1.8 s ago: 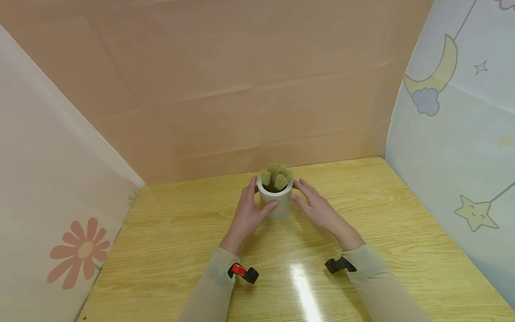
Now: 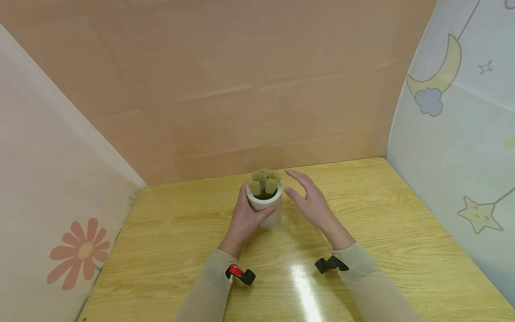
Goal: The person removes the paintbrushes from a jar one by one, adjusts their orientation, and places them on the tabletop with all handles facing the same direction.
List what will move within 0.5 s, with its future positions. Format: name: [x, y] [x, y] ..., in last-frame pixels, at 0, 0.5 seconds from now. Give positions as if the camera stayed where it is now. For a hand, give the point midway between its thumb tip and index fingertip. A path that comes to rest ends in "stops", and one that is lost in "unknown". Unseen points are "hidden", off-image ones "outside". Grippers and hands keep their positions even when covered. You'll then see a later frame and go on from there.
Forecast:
right hand: [289, 180] [278, 183]

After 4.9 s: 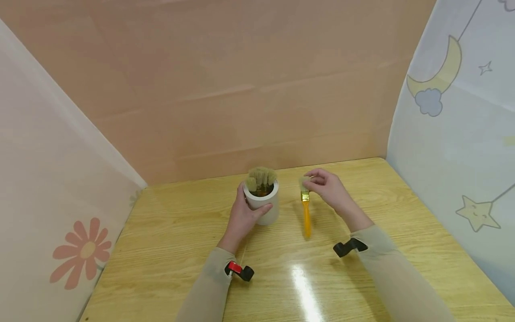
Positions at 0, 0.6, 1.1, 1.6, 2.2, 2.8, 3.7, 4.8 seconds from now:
orange-handled paintbrush: [306, 207] [299, 217] [298, 218] stops
right hand: [309, 181] [298, 190] [297, 195] [296, 197] [297, 198] [297, 196] [293, 174] [273, 177]

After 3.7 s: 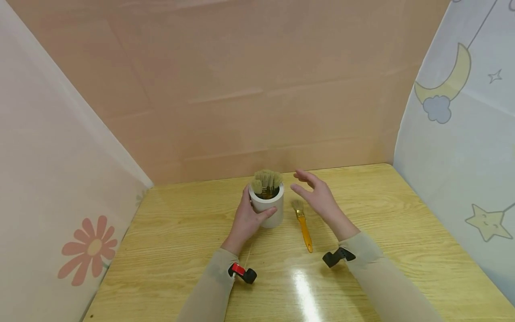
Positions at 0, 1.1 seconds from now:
right hand: [298, 178] [278, 180]

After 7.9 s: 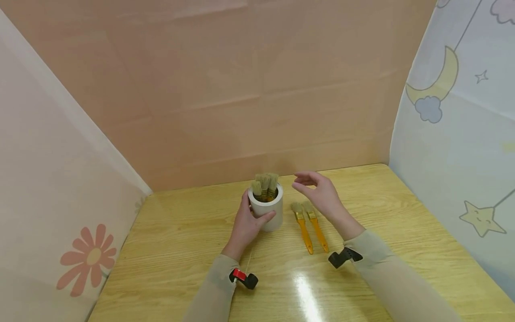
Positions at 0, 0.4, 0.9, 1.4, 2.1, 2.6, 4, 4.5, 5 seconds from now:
orange-handled paintbrush: hidden hidden hidden hidden hidden hidden [264, 186] [268, 186] [275, 180]
right hand: [298, 181] [290, 179] [277, 179] [268, 182] [261, 184] [260, 184] [270, 181] [276, 173] [288, 161]

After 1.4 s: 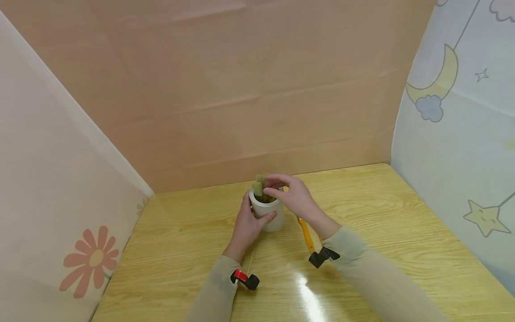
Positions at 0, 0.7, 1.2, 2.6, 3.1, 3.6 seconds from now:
orange-handled paintbrush: hidden hidden hidden [264, 190] [268, 190] [275, 183]
right hand: [268, 186] [262, 188] [260, 188] [270, 185] [276, 176] [287, 165]

